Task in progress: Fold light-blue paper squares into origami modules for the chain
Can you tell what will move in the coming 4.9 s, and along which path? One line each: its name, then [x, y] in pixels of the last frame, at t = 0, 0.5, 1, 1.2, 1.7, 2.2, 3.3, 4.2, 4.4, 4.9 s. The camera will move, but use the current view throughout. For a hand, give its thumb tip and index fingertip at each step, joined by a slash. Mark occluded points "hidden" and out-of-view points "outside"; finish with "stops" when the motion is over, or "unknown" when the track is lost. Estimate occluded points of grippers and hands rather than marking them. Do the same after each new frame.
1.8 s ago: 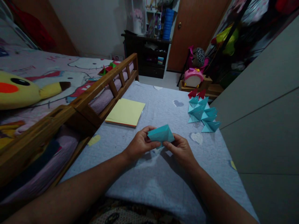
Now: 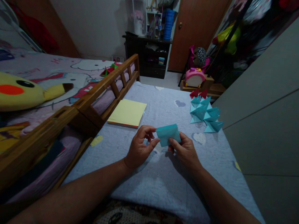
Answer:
left hand: [158, 139]/[156, 130] [159, 140]/[160, 132] [158, 142]/[157, 134] [158, 141]/[159, 135] [154, 138]/[158, 136] [155, 138]/[159, 138] [157, 140]/[156, 136] [155, 140]/[161, 140] [155, 141]/[160, 139] [157, 144]/[160, 145]
right hand: [168, 138]/[169, 140] [168, 141]/[170, 133] [167, 141]/[172, 131] [168, 142]/[172, 131] [171, 140]/[175, 132] [171, 140]/[174, 126] [170, 140]/[173, 132] [170, 141]/[170, 135] [170, 141]/[170, 136] [171, 139]/[172, 134]

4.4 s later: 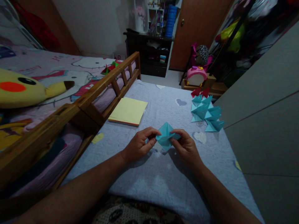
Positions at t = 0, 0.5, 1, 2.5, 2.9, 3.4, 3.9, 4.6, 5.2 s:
left hand: [156, 140]/[161, 137] [157, 142]/[161, 144] [158, 144]/[160, 146] [162, 145]/[164, 139] [160, 141]/[165, 139] [159, 140]/[157, 140] [161, 140]/[159, 137] [159, 138]/[157, 135] [159, 139]/[158, 138]

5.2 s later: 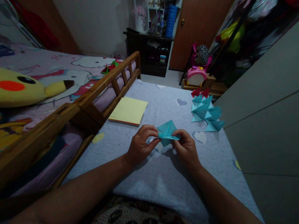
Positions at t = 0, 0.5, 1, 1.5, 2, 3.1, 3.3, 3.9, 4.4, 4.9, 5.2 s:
left hand: [160, 138]/[158, 137] [160, 137]/[156, 134] [160, 140]/[161, 138] [160, 138]/[158, 137] [160, 139]/[162, 137] [160, 133]/[160, 126] [164, 138]/[162, 136] [163, 136]/[162, 132] [163, 139]/[160, 135] [162, 140]/[162, 136] [164, 140]/[166, 138]
right hand: [171, 139]/[173, 138] [171, 138]/[173, 137] [171, 138]/[172, 138] [170, 137]/[172, 138] [170, 139]/[172, 139] [171, 142]/[171, 143] [170, 142]/[170, 144] [166, 145]/[167, 133] [171, 140]/[168, 139] [171, 139]/[170, 138] [170, 141]/[169, 136]

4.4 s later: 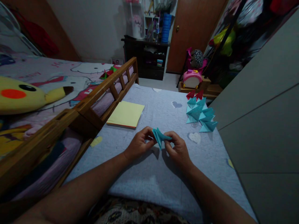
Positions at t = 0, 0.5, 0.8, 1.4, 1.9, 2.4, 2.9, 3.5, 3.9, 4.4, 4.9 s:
light-blue folded origami paper: [160, 137] [162, 137] [161, 137] [159, 136] [158, 136] [159, 138] [158, 143] [157, 143] [157, 148] stops
left hand: [158, 140]/[155, 137] [157, 141]/[157, 137] [158, 142]/[160, 140] [154, 141]/[158, 139] [154, 140]/[159, 138] [156, 143]/[159, 143] [157, 145]/[160, 147] [157, 148]/[162, 150] [158, 150]/[163, 149] [158, 150]/[161, 144] [158, 150]/[159, 149]
right hand: [166, 142]/[163, 140] [166, 141]/[165, 139] [165, 142]/[164, 138] [169, 138]/[167, 135] [168, 138]/[165, 138] [167, 141]/[165, 139] [164, 146]/[164, 144] [165, 145]/[163, 141] [163, 149]/[163, 145] [164, 148]/[162, 145] [164, 146]/[162, 144]

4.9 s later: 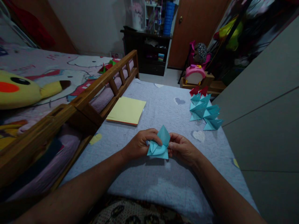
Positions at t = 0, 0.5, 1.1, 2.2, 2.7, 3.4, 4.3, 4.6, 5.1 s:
left hand: [162, 149]/[163, 148] [163, 150]/[164, 145] [161, 147]/[165, 146] [161, 144]/[160, 143] [160, 144]/[162, 142] [161, 146]/[163, 145] stops
right hand: [168, 145]/[165, 142] [165, 148]/[166, 146] [164, 142]/[165, 137] [167, 146]/[162, 140] [167, 145]/[162, 142] [167, 148]/[163, 147] [166, 149]/[161, 148] [166, 149]/[161, 149] [167, 150]/[161, 150]

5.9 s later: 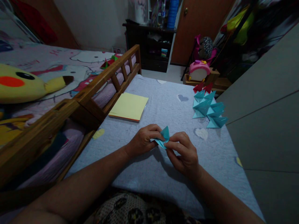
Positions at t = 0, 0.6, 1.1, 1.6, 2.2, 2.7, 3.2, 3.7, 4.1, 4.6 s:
light-blue folded origami paper: [162, 139] [162, 139] [162, 140] [164, 142] [165, 144] [165, 144] [164, 145] [166, 148] [167, 146] [168, 145]
left hand: [163, 141]/[165, 143] [163, 141]/[165, 143] [163, 141]/[165, 143] [163, 142]/[165, 144] [163, 145]/[168, 146] [163, 145]/[166, 147] [163, 145]/[166, 146] [162, 148]/[167, 151] [163, 148]/[170, 149] [164, 149]/[172, 147]
right hand: [169, 147]/[164, 147] [169, 147]/[164, 148] [169, 149]/[165, 152] [177, 137]/[173, 134] [168, 137]/[169, 141] [168, 138]/[169, 142] [165, 141]/[170, 143] [168, 138]/[171, 143] [169, 136]/[171, 142] [170, 135]/[171, 139]

